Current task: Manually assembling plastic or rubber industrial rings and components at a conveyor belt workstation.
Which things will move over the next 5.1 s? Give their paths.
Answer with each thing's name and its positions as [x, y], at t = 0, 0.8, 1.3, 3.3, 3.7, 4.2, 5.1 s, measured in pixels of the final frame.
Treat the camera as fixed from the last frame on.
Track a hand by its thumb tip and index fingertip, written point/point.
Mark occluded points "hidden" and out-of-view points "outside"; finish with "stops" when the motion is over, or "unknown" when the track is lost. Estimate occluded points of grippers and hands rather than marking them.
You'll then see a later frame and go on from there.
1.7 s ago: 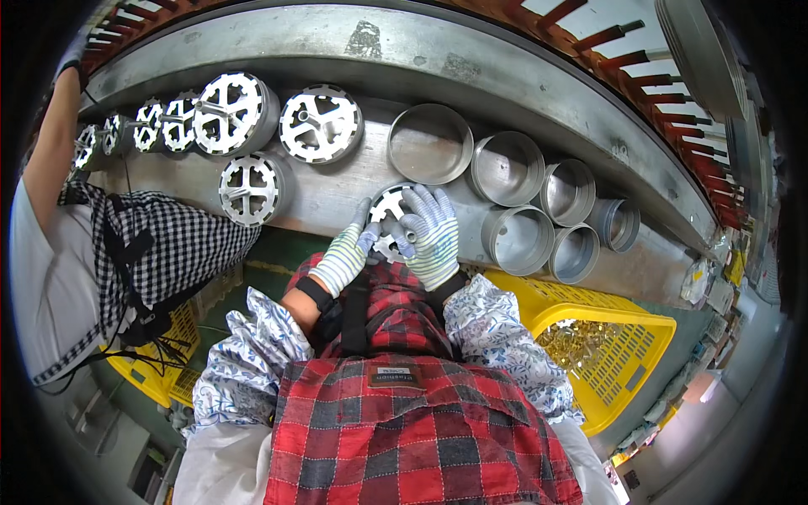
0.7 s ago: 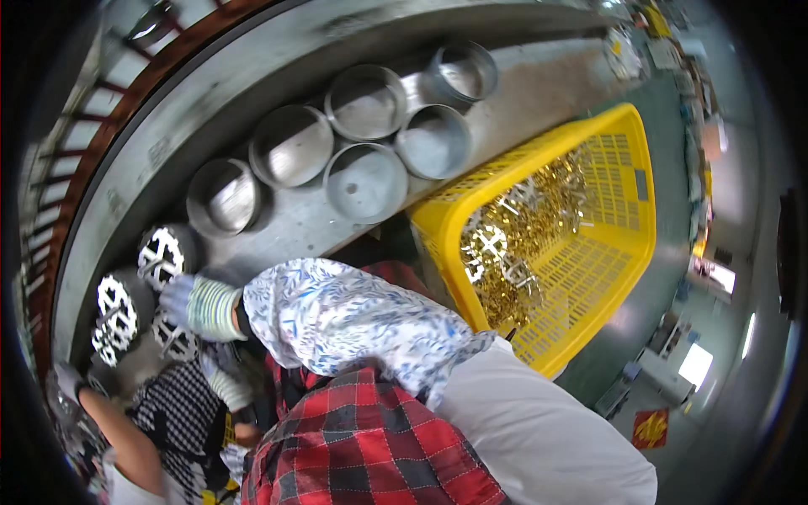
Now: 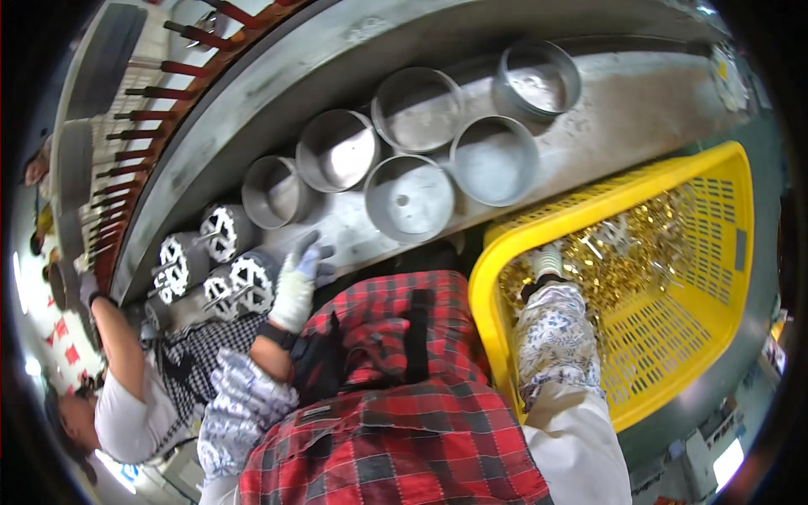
grey ring: [275, 192] [290, 229] [271, 248] [225, 234] stops
notched metal wheel insert: hidden [233, 300] [234, 261] [216, 238] stops
grey ring: [409, 198] [409, 198] [409, 198] [409, 198] [345, 229] [308, 238] [344, 237]
notched metal wheel insert: hidden hidden hidden hidden [495, 270] [326, 287] [347, 239]
left hand: [310, 250]/[314, 238] [290, 255]/[302, 254] [260, 276]/[271, 264] [342, 205]/[348, 217] [317, 243]/[309, 225] [299, 287]/[306, 256] [325, 257]/[311, 227]
right hand: [527, 243]/[529, 234] [276, 296]/[265, 278] [259, 266]/[258, 255] [553, 268]/[564, 272] [464, 286]/[479, 258] [313, 338]/[307, 291] [332, 241]/[325, 216]

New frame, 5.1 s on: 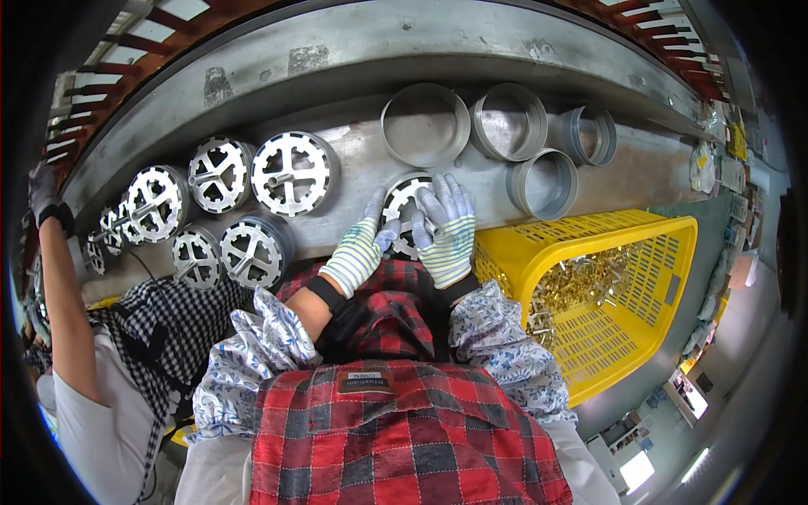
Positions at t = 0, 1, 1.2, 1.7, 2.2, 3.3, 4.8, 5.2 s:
grey ring: [415, 212] [347, 187] [351, 197] stops
notched metal wheel insert: [413, 215] [343, 190] [350, 199] stops
grey ring: [425, 125] [425, 125] [425, 125] [425, 125] [416, 126] [439, 186] [449, 186] [453, 186]
notched metal wheel insert: hidden hidden hidden hidden [584, 307] [438, 186] [448, 188] [452, 188]
left hand: [396, 226]/[381, 190] [307, 248]/[312, 237] [359, 258]/[366, 263] [439, 221]/[426, 216] [397, 153]/[400, 158] [422, 213]/[395, 185] [424, 202]/[400, 181] [433, 197]/[409, 180]
right hand: [417, 214]/[422, 189] [335, 217]/[340, 172] [571, 251]/[578, 237] [487, 301]/[492, 292] [596, 308]/[594, 304] [442, 184]/[456, 186] [453, 184]/[462, 183] [460, 181]/[467, 179]

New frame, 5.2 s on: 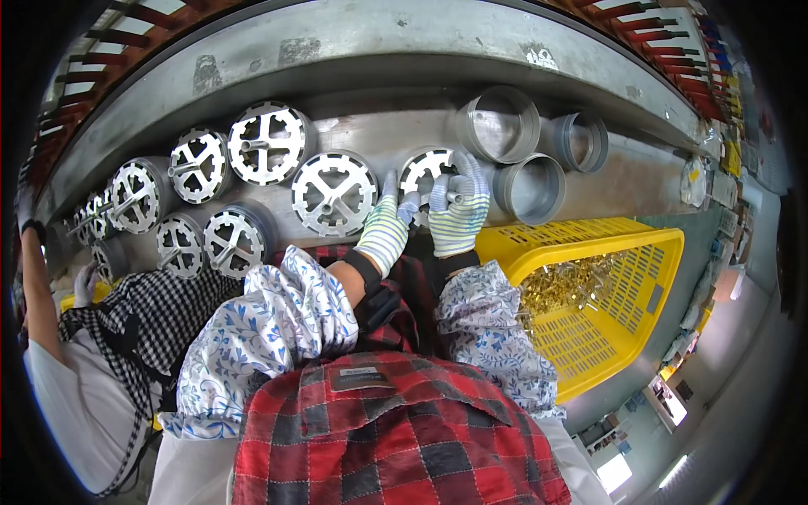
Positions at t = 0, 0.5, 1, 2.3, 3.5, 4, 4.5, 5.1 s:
grey ring: [500, 124] [500, 124] [500, 124] [500, 124] [428, 147] [439, 178] stops
notched metal wheel insert: hidden hidden hidden hidden [417, 324] [452, 194] [432, 183] [434, 185]
left hand: [414, 194]/[392, 175] [418, 215]/[387, 182] [422, 214]/[391, 181] [320, 182]/[318, 174] [394, 162]/[383, 140] [396, 169]/[392, 162] [413, 188]/[398, 154] [421, 189]/[405, 154]
right hand: [443, 179]/[449, 178] [440, 179]/[447, 183] [445, 178]/[448, 182] [582, 275]/[584, 264] [436, 347]/[415, 316] [456, 190]/[467, 177] [441, 179]/[449, 179] [447, 182]/[455, 182]

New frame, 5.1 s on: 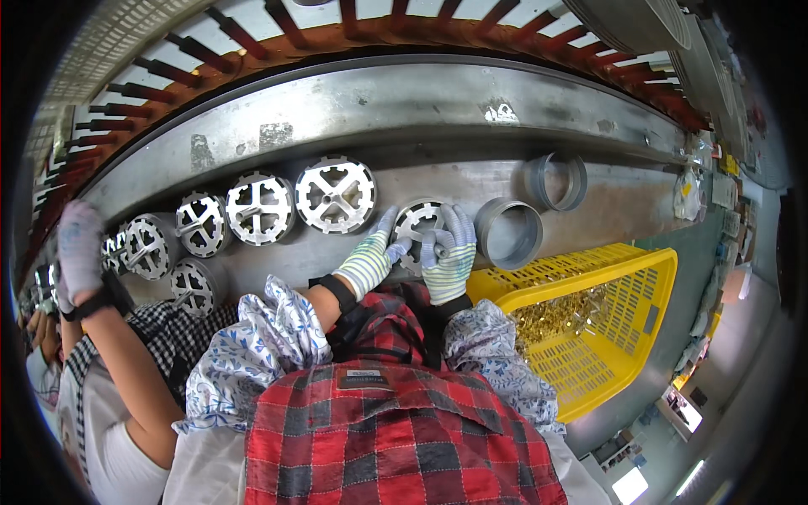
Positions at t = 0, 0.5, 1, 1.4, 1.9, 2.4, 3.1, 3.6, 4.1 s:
grey ring: [423, 234] [422, 234] [349, 262] [207, 263] [187, 230] stops
notched metal wheel insert: [422, 235] [421, 235] [344, 268] [201, 265] [182, 231] stops
grey ring: [509, 232] [509, 232] [509, 232] [509, 232] [509, 232] [509, 232] [412, 230] stops
notched metal wheel insert: hidden hidden hidden hidden hidden hidden [480, 282] [414, 231] [413, 230]
left hand: [406, 242]/[391, 209] [405, 242]/[392, 207] [339, 297]/[329, 267] [196, 300]/[215, 277] [168, 243]/[179, 236] [424, 248]/[406, 221] [369, 225]/[359, 209] [392, 240]/[382, 215] [390, 236]/[383, 210]
right hand: [428, 235]/[435, 235] [426, 232]/[432, 231] [355, 293]/[362, 285] [244, 324]/[229, 305] [576, 312]/[576, 308] [526, 290]/[512, 290] [475, 280]/[482, 262] [417, 232]/[424, 230] [419, 228]/[425, 231]

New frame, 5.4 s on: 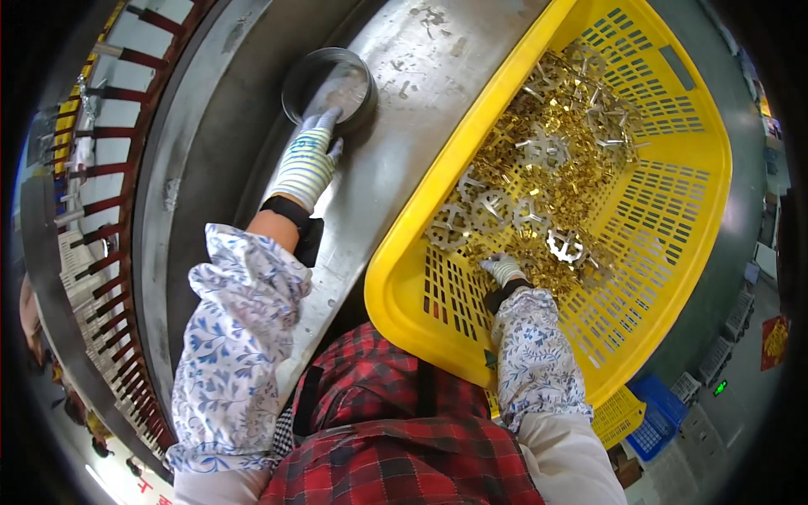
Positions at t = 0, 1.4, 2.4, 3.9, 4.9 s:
grey ring: [328, 91] [281, 231] [290, 225] [295, 211] [273, 262]
notched metal wheel insert: hidden [275, 235] [288, 227] [283, 219] [277, 255]
left hand: [336, 141]/[339, 111] [283, 265]/[262, 247] [287, 249]/[281, 236] [306, 243]/[292, 237] [261, 291]/[268, 265]
right hand: [476, 263]/[489, 257] [274, 228]/[265, 214] [279, 221]/[269, 208] [279, 208]/[280, 196] [275, 240]/[281, 230]

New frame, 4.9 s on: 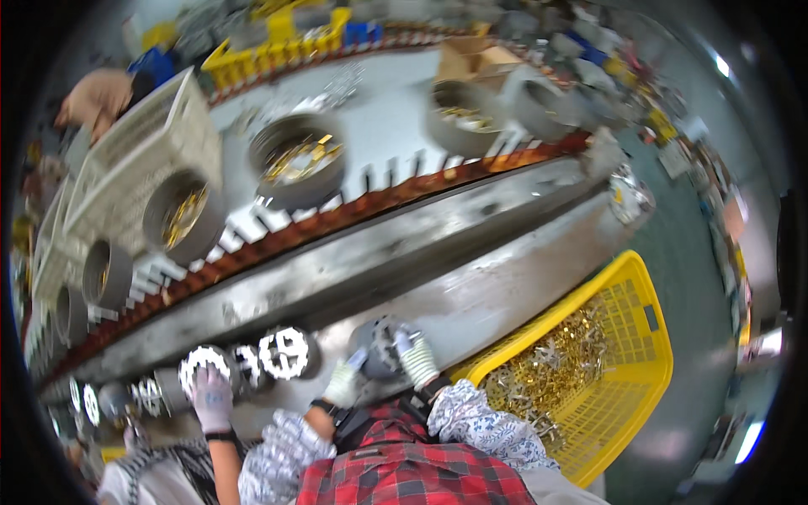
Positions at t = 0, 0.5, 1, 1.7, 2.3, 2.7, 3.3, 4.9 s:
grey ring: [381, 346] [328, 347] hidden hidden hidden hidden hidden hidden
notched metal wheel insert: [389, 343] [330, 340] hidden hidden hidden hidden hidden hidden
left hand: [368, 358]/[369, 345] [293, 346]/[294, 339] [436, 346]/[432, 340] [457, 441]/[455, 434] outside outside outside outside
right hand: [398, 335]/[397, 331] [433, 357]/[427, 346] [526, 424]/[524, 415] outside outside outside outside outside

